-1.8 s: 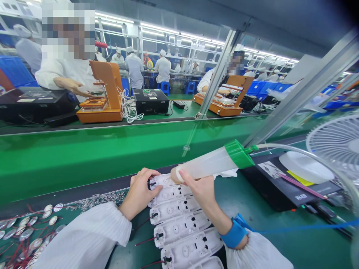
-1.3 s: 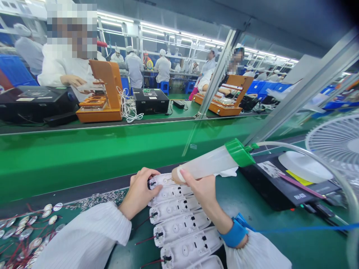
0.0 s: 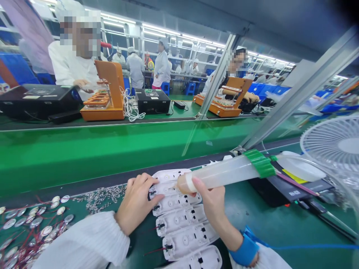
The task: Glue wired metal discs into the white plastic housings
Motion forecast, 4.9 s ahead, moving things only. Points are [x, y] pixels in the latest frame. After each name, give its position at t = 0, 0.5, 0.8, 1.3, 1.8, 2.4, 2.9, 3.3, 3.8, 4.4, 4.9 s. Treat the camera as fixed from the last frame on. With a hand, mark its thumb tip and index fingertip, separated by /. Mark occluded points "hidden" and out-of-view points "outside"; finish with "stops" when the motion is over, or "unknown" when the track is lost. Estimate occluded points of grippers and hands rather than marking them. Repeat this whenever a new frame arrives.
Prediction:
glue syringe with green cap: [225, 173] [217, 173] [216, 173] [217, 174] [214, 173] [220, 172] [219, 172] [224, 179] [232, 189] stops
left hand: [159, 195]/[160, 184] [160, 195]/[160, 186] [160, 196]/[160, 186] [160, 195]/[161, 185] [160, 195]/[160, 185] [160, 195]/[160, 186] [159, 196]/[160, 186] [160, 202]/[161, 190] [163, 211]/[165, 199] stops
right hand: [193, 177]/[194, 189] [184, 178]/[185, 184] [184, 179]/[186, 186] [184, 179]/[184, 179] [182, 180]/[184, 180] [188, 178]/[191, 186] [187, 179]/[191, 187] unknown

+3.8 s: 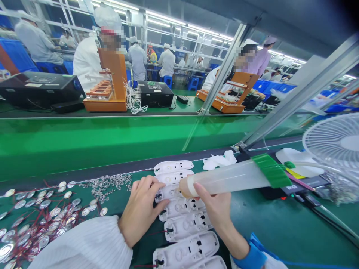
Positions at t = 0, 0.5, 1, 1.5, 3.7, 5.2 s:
glue syringe with green cap: [233, 179] [230, 177] [232, 179] [230, 179] hidden [253, 201]
left hand: [164, 199]/[166, 187] [165, 199]/[167, 188] [165, 199]/[167, 188] [164, 198]/[167, 188] [170, 213]/[173, 201] [171, 213]/[174, 202]

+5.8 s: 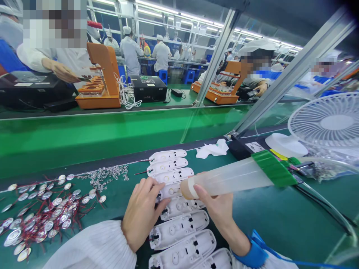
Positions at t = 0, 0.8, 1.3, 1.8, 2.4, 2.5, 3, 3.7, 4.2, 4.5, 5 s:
glue syringe with green cap: [236, 178] [247, 188] [256, 196] [255, 194] [256, 197] [256, 197] [261, 196] [263, 191] [274, 232] [270, 234] [268, 231]
left hand: [164, 197]/[167, 187] [168, 206]/[170, 193] [171, 214]/[174, 204] [171, 213]/[174, 202] [172, 213]/[175, 203] [172, 213]/[175, 203] [172, 213]/[174, 203] [173, 216]/[174, 199] [165, 240]/[166, 225] [164, 243]/[167, 227] [166, 240]/[167, 226]

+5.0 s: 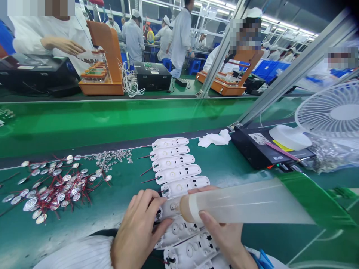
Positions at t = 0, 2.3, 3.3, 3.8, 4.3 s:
glue syringe with green cap: [264, 204] hidden [278, 238] [278, 239] [279, 236]
left hand: [166, 215]/[168, 202] [166, 240]/[169, 224] [164, 241]/[169, 226] [164, 240]/[169, 226] [165, 237]/[169, 225]

